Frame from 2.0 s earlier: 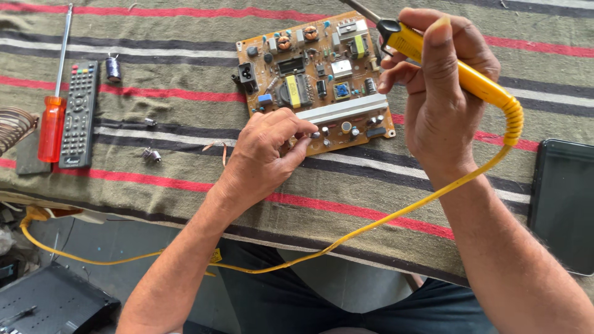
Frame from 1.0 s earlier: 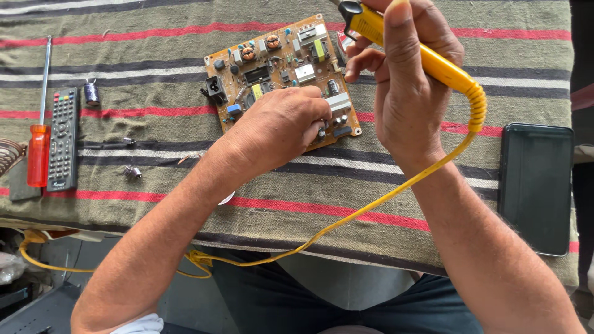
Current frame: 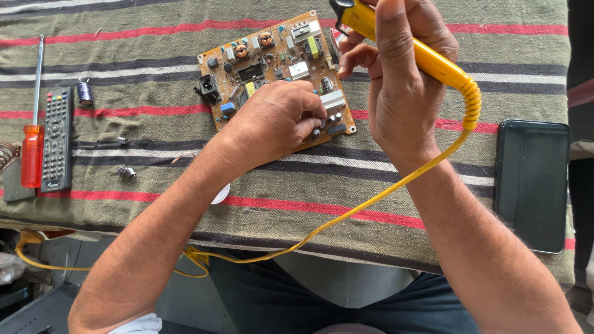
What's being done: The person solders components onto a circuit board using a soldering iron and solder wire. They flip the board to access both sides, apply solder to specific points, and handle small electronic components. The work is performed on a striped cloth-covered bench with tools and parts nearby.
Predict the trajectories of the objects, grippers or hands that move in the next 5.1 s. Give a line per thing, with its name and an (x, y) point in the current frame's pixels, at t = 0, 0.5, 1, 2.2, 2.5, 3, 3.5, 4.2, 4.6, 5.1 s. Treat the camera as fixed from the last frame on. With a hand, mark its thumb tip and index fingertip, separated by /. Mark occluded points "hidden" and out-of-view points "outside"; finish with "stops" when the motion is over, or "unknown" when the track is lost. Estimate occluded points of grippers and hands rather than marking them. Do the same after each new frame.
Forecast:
yellow soldering iron: (366, 20) (367, 22) (369, 21) (366, 23) (358, 31) (358, 28) (360, 31) (363, 29) (361, 26) (365, 24)
left hand: (318, 122)/(320, 120) (318, 125)/(318, 123) (320, 124)/(318, 122) (322, 122)/(320, 120) (319, 123)/(315, 122) (311, 125)/(312, 124) (314, 121)/(311, 121) (314, 126)/(310, 128) stops
right hand: (396, 20)/(368, 20) (395, 23)/(370, 18) (396, 24)/(372, 17) (393, 26)/(370, 19) (384, 33)/(363, 32) (387, 36)/(368, 34) (384, 42)/(366, 38) (389, 32)/(367, 30) (389, 30)/(368, 27) (392, 25)/(372, 14)

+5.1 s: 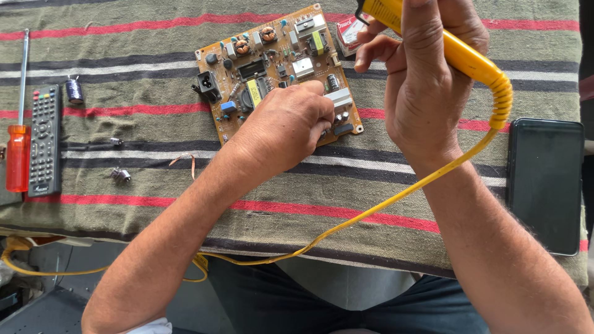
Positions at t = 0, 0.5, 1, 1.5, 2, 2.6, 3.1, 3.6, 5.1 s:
yellow soldering iron: (390, 13) (404, 4) outside outside outside outside (318, 22) outside (278, 29)
circuit board: (278, 84) (278, 84) (280, 89) (281, 88) outside (315, 157) (334, 163) (346, 161) (346, 158)
small red and white solder wire box: (350, 34) (350, 34) (350, 34) (350, 34) (350, 34) (350, 34) (350, 34) (350, 34) (285, 79)
left hand: (326, 126)/(323, 129) (329, 139)/(333, 117) (324, 150)/(339, 114) (329, 159)/(342, 119) (170, 15)/outside (189, 167)/(208, 138) (224, 145)/(250, 125) (248, 130)/(272, 120) (242, 60)/(271, 36)
right hand: (422, 14)/(397, 2) (437, 5)/outside outside outside outside (331, 14)/outside (275, 88)/(288, 39) (350, 7)/outside (253, 94)/(247, 51)

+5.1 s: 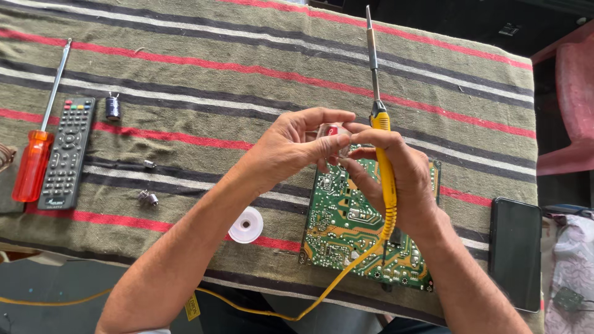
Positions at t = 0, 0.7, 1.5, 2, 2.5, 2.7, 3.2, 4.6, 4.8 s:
yellow soldering iron: (381, 125) (381, 147) (424, 211) (418, 212) (415, 212) (413, 212) stops
small red and white solder wire box: (332, 139) (314, 160) (306, 151) stops
left hand: (342, 138)/(354, 118) (332, 162)/(331, 161) (311, 156)/(310, 153) (312, 158)/(310, 156) (311, 159)/(310, 156) stops
right hand: (343, 164)/(356, 136) (353, 174)/(361, 166) (443, 211)/(431, 203) (436, 211)/(424, 204) (431, 211)/(420, 203) (430, 212)/(420, 205) (430, 212)/(420, 204) (422, 219)/(415, 207) (424, 218)/(416, 205)

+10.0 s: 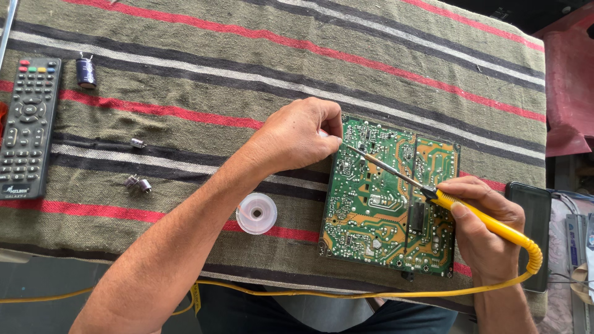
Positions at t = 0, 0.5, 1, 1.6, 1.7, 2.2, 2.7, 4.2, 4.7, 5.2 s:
yellow soldering iron: (443, 199) (444, 199) (446, 198) (454, 198) (452, 198) (475, 195) (507, 194) outside outside (541, 210)
circuit board: (389, 195) (389, 195) (389, 195) (389, 195) (389, 195) (389, 195) (389, 195) (469, 111) (403, 193) (376, 191)
small red and white solder wire box: (323, 133) (319, 129) (313, 118) (305, 106) (305, 107) (304, 109) hidden (283, 115) stops
left hand: (334, 142)/(335, 139) (334, 138)/(333, 134) (333, 121)/(324, 122) (319, 105)/(307, 100) (319, 106)/(306, 100) (323, 109)/(309, 101) (360, 141)/(334, 116) (542, 297)/(585, 272) (443, 317)/(461, 302) (380, 290)/(390, 276)
right hand: (458, 207)/(449, 192) (458, 207)/(450, 192) (461, 207)/(452, 192) (475, 203)/(460, 189) (473, 203)/(460, 188) (503, 201)/(479, 184) (531, 220)/(510, 189) outside outside (514, 216)/(517, 205)

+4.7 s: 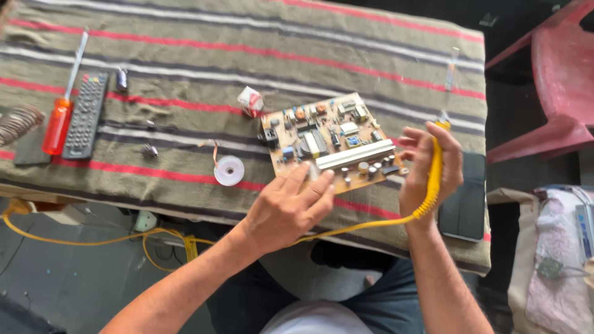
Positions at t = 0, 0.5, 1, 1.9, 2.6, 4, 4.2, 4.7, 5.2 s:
yellow soldering iron: (440, 133) (395, 134) (388, 133) (380, 169) (379, 170) (382, 179) (381, 178) (383, 177) (381, 166)
circuit board: (329, 146) (319, 151) stops
left hand: (321, 203)/(328, 189) (297, 203)/(303, 192) (304, 219)/(302, 203) (125, 158)/(117, 141) (130, 159)/(130, 151) unknown
right hand: (427, 138)/(429, 125) (381, 141)/(379, 132) (375, 140)/(375, 134) (365, 149)/(361, 141) (363, 147)/(361, 138) stops

